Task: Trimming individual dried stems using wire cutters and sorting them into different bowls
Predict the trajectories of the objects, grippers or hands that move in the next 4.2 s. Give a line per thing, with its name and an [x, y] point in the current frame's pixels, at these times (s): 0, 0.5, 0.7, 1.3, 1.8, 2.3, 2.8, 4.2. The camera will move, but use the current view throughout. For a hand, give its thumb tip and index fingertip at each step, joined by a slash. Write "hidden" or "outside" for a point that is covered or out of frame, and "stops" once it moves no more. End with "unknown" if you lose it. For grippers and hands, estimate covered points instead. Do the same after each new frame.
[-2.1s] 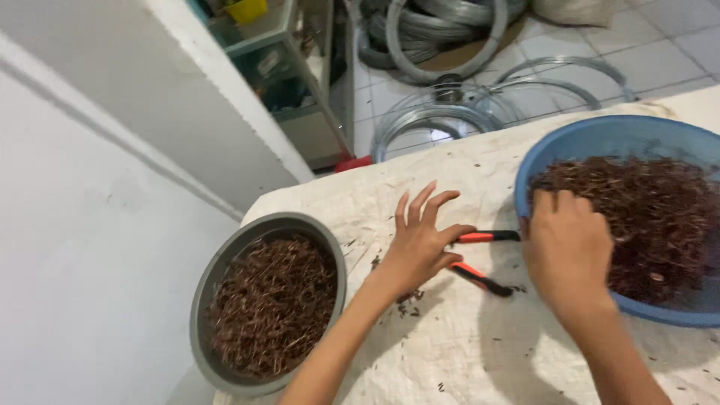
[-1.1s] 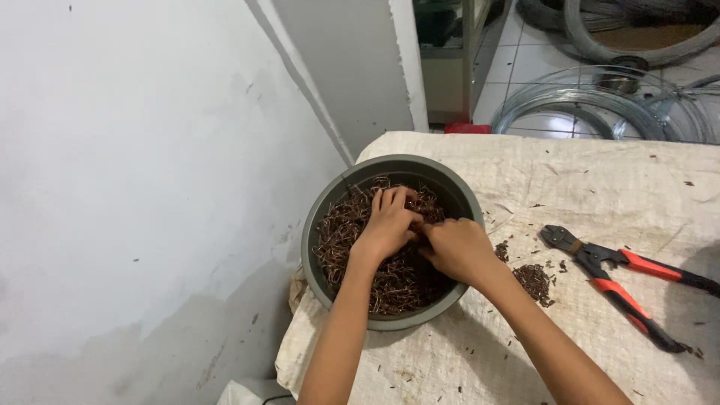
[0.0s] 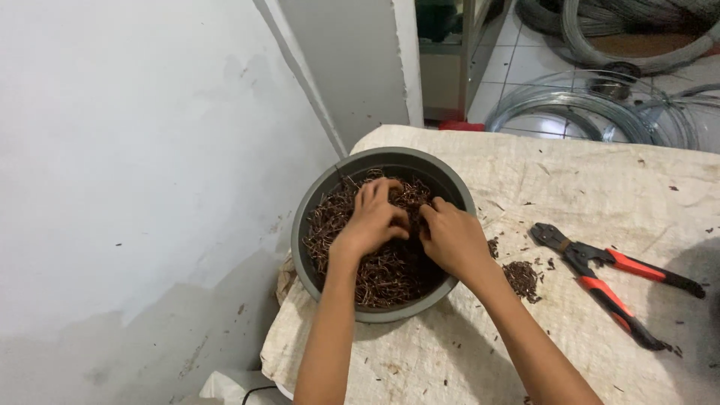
black and orange wire cutters: [586, 256] [586, 256] [586, 256] [586, 256] [586, 256] [586, 256] [577, 270] [586, 252]
thin dried brown stem with a knot: hidden hidden hidden [462, 197] [583, 246] [578, 247] [577, 242] [578, 218]
left hand: [407, 239]/[405, 230] [403, 198]/[397, 200] [405, 197]/[401, 200] [450, 196]/[442, 197] [559, 251]/[559, 246] [567, 265]/[560, 256] [568, 263]/[560, 258] [572, 243]/[563, 240]
right hand: [426, 233]/[427, 215] [422, 221]/[426, 206] [423, 221]/[426, 205] [462, 204]/[462, 194] [582, 249]/[591, 246] [576, 253]/[585, 251] [580, 308]/[606, 271] [578, 270]/[601, 280]

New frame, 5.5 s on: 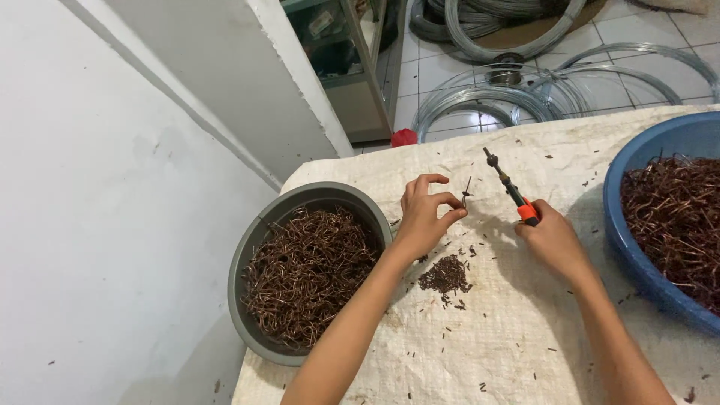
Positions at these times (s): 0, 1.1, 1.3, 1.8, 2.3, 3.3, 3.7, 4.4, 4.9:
black and orange wire cutters: [516, 197] [521, 198] [530, 189] [516, 205] [514, 202] [517, 200] [517, 207] stops
thin dried brown stem with a knot: [466, 194] [464, 188] [467, 184] [465, 175] [471, 173] [467, 174] [472, 182] stops
left hand: [467, 214]/[460, 216] [467, 207]/[460, 209] [468, 204]/[461, 202] [465, 192]/[461, 195] [473, 191]/[472, 194] [476, 195]/[474, 202] stops
right hand: [520, 229]/[524, 224] [521, 223]/[537, 240] [519, 220]/[527, 222] [523, 222]/[538, 191] [521, 222]/[537, 188] [527, 222]/[544, 189] [522, 223]/[540, 189] [526, 228]/[538, 193] [525, 236]/[530, 213]

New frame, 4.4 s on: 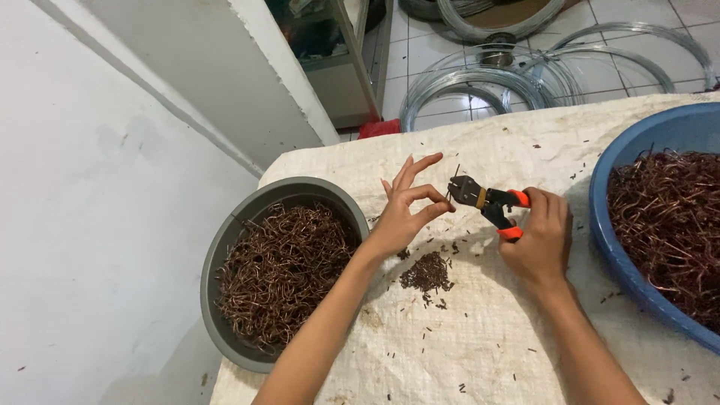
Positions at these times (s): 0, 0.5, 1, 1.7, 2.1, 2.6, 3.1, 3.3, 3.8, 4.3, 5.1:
black and orange wire cutters: [499, 206] [500, 209] [499, 205] [482, 208] stops
thin dried brown stem with a knot: [452, 185] [451, 186] [444, 186] [441, 194] [458, 219] [469, 226] [533, 215] hidden hidden hidden hidden
left hand: [454, 206]/[453, 209] [453, 202]/[453, 208] [449, 197]/[448, 203] [443, 208]/[438, 203] [453, 228]/[456, 225] [456, 233]/[456, 227] [521, 229]/[518, 216] [606, 252]/[613, 219] [558, 271]/[567, 238] [384, 236]/[382, 209] [310, 253]/[315, 242]
right hand: [510, 228]/[523, 192] [510, 235]/[515, 212] [513, 227]/[519, 217] [475, 240]/[505, 192] [468, 230]/[472, 201] [476, 231]/[483, 221] [541, 227]/[550, 214] [626, 235]/[648, 212] [611, 235]/[646, 215] [446, 253]/[447, 230] [336, 249]/[331, 237]

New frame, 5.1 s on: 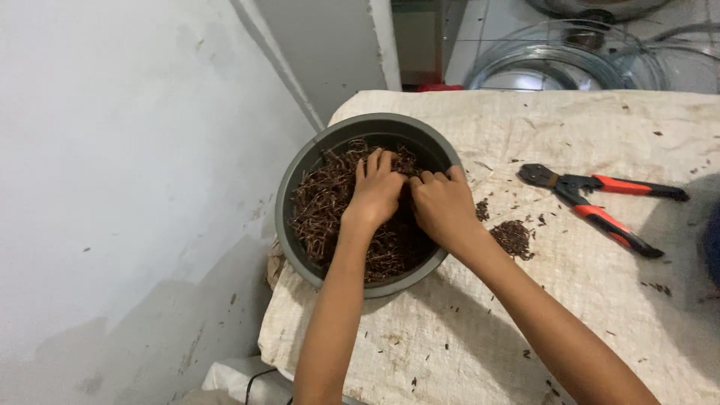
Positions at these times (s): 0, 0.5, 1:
short dried brown stem: hidden [437, 179] [582, 189]
left hand: [393, 197]/[400, 187] [425, 182]/[421, 178] [467, 179]/[464, 159]
right hand: [421, 199]/[418, 186] [452, 166]/[435, 170] [588, 189]/[585, 181]

